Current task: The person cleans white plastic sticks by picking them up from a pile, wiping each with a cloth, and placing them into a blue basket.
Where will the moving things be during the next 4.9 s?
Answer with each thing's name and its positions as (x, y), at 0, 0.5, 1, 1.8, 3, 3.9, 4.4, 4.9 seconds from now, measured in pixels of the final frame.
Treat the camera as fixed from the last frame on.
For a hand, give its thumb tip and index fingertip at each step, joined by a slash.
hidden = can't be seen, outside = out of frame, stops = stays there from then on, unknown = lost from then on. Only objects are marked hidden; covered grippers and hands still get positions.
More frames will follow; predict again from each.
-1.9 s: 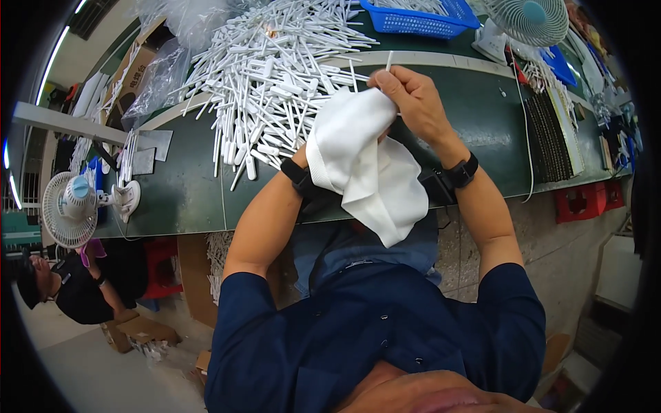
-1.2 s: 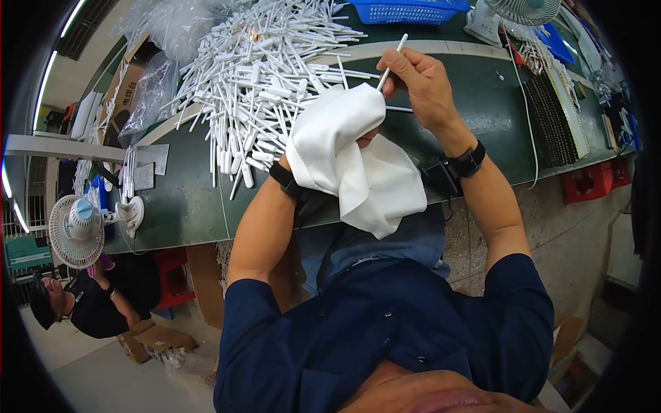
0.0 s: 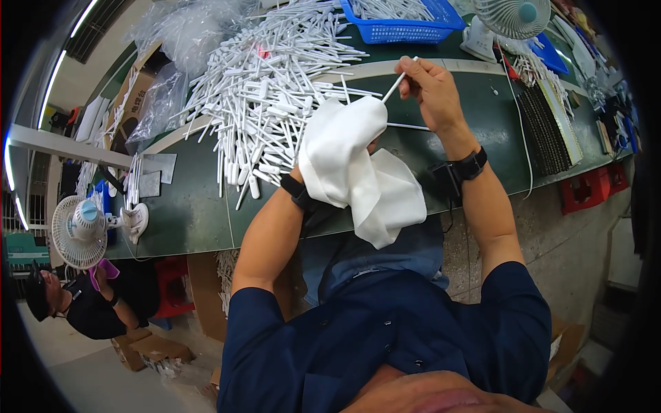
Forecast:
white cloth: (357, 167) (334, 156) (336, 158) (333, 153) (351, 162) (355, 165) (353, 164) (347, 162)
white plastic stick: hidden hidden (356, 109) (333, 106) (379, 85) (380, 86) (383, 90) (378, 86)
left hand: (374, 153)/(370, 139) (311, 80)/(315, 110) (319, 83)/(332, 101) (316, 80)/(349, 78) (375, 113)/(376, 116) (367, 108)/(372, 120) (381, 158)/(366, 125) (351, 95)/(367, 123)
right hand: (408, 56)/(398, 66) (365, 96)/(379, 100) (356, 104)/(362, 105) (345, 118)/(341, 114) (378, 74)/(368, 88) (378, 76)/(369, 86) (401, 62)/(391, 69) (400, 56)/(391, 64)

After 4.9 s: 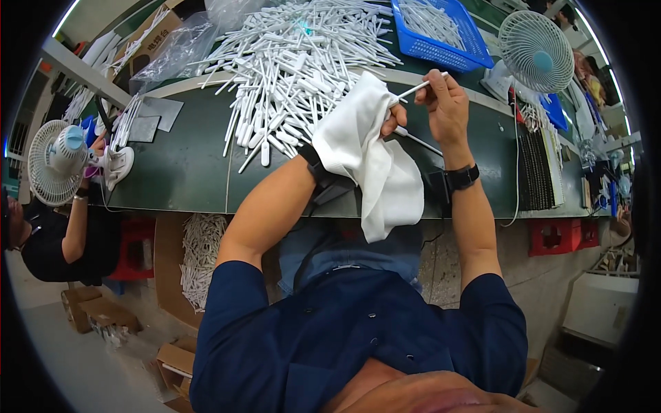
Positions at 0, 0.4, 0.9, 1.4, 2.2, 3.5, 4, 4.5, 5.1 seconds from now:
white cloth: (367, 153) (373, 155) (377, 155) (370, 154) (372, 153) (393, 153) (374, 158) (358, 148) (360, 146)
white plastic stick: (408, 93) (414, 99) (419, 99) (410, 90) (431, 68) hidden hidden hidden hidden
white plastic stick: hidden hidden hidden hidden hidden hidden hidden (383, 114) (360, 86)
left hand: (387, 93)/(396, 121) (401, 107)/(399, 114) (405, 108)/(401, 111) (388, 94)/(387, 107) (386, 102)/(389, 107) (411, 110)/(407, 113) (390, 107)/(389, 111) (365, 69)/(364, 96) (350, 61)/(387, 86)
right hand: (436, 74)/(425, 78) (438, 79)/(431, 84) (442, 77)/(432, 78) (443, 74)/(428, 76) (470, 52)/(460, 55) (242, 24)/(247, 27) (390, 92)/(392, 87) (396, 129)/(403, 125) (390, 112)/(389, 110)

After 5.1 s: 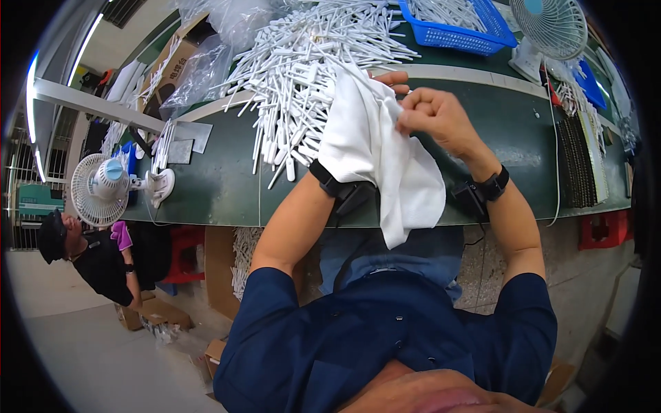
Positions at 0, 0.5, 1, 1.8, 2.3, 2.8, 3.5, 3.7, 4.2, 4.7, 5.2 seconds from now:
white cloth: (380, 153) (378, 152) (388, 130) (389, 140) (398, 155) (394, 155) (395, 155) (393, 153) (394, 154) (399, 164) (388, 166)
white plastic stick: (372, 91) (385, 102) (412, 54) (425, 72) (432, 82) (434, 82) (428, 83) (422, 83) (421, 83) hidden hidden
left hand: (355, 67)/(401, 86) (356, 71)/(393, 79) (395, 100)/(384, 76) (383, 86)/(390, 89) (401, 103)/(412, 107) (409, 96)/(426, 102) (411, 88)/(416, 107) (407, 91)/(412, 111) (401, 92)/(407, 111) (420, 116)/(410, 130) (413, 150)/(409, 138)
right hand: (406, 114)/(406, 111) (394, 135)/(390, 129) (414, 103)/(414, 96) (403, 117)/(407, 113) (439, 68)/(423, 69) (460, 60)/(446, 63) (448, 64)/(437, 69) (444, 65)/(433, 70) (443, 64)/(434, 70) (446, 25)/(441, 29) (350, 58)/(365, 56)

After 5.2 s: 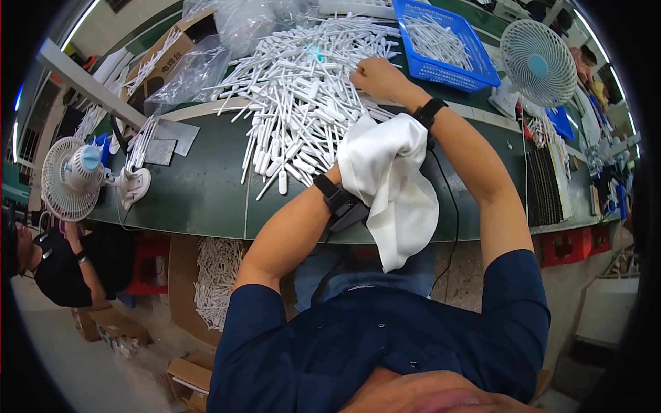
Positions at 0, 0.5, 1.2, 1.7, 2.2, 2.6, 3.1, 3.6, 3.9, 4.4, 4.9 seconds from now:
white cloth: (389, 183) (397, 181) (388, 182) (394, 181) (375, 158) (385, 164) (395, 184) (391, 174) (395, 184) (393, 182) (389, 176)
white plastic stick: hidden hidden hidden hidden (387, 135) (408, 127) (432, 118) (427, 117) (451, 81) hidden hidden
left hand: (412, 170)/(413, 159) (418, 176)/(421, 152) (405, 129)/(403, 137) (411, 139)/(412, 133) (384, 102)/(398, 103) (393, 112)/(408, 120) (415, 162)/(414, 158) (403, 141)/(402, 138) (407, 145)/(403, 145) (402, 147)/(402, 145) (394, 149)/(393, 147)
right hand: (349, 79)/(363, 79) (366, 101)/(372, 99) (394, 136)/(388, 128) (399, 139)/(394, 140) (395, 142)/(392, 146) (406, 130)/(401, 132) (446, 103)/(430, 108) (441, 105)/(424, 113) (463, 76)/(449, 79) (360, 102)/(364, 98) (360, 101)/(366, 91)

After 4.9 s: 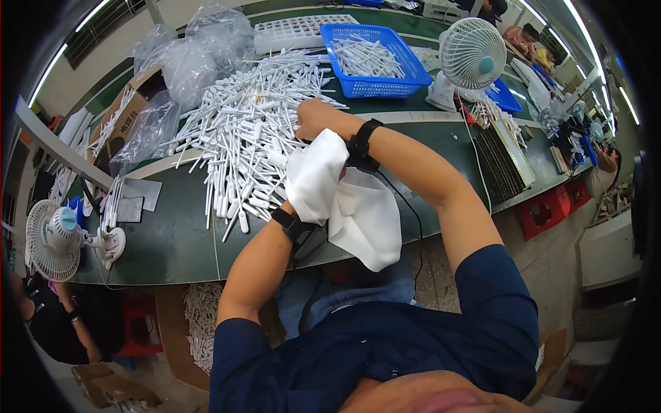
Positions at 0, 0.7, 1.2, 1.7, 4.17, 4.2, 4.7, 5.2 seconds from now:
white cloth: (341, 198) (323, 185) (337, 196) (345, 204) (357, 200) (360, 198) (372, 197) (336, 187)
white plastic stick: hidden (327, 156) (344, 144) (360, 132) (264, 75) (242, 87) (121, 111) hidden
left hand: (340, 172)/(338, 170) (314, 145)/(308, 139) (342, 150)/(347, 160) (358, 163)/(351, 166) (347, 151)/(350, 148) (353, 153)/(355, 150) (351, 162)/(352, 160) (351, 152)/(347, 150)
right hand: (302, 134)/(306, 124) (340, 165)/(341, 164) (347, 147)/(345, 151) (360, 126)/(349, 137) (274, 63)/(272, 66) (247, 75)/(247, 77) (122, 88)/(127, 95) (317, 99)/(316, 95)

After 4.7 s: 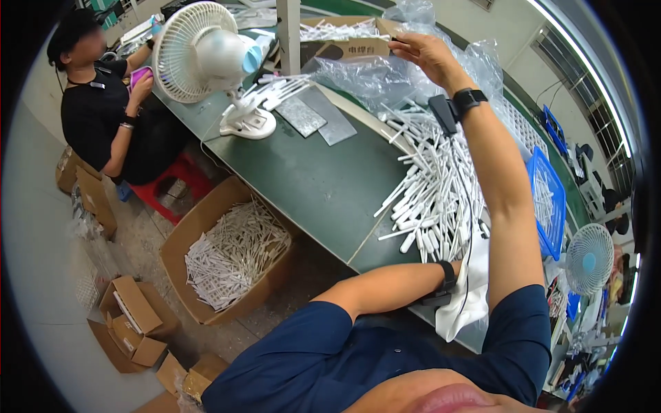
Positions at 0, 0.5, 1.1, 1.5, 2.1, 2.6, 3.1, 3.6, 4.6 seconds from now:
white cloth: (467, 291) (473, 273) (467, 270) (464, 272) (471, 270) (466, 261) (468, 272) stops
left hand: (478, 257)/(479, 256) (502, 263)/(501, 259) (497, 212)/(493, 232) (479, 247)/(485, 238) (496, 259)/(502, 256) (493, 239)/(497, 234) (498, 255)/(496, 253) (488, 251)/(489, 251) (499, 245)/(490, 247)
right hand: (402, 26)/(394, 33) (513, 208)/(511, 201) (485, 237)/(482, 228) (475, 241)/(473, 241) (502, 244)/(500, 244) (496, 251)/(489, 247) (491, 258)/(484, 257) stops

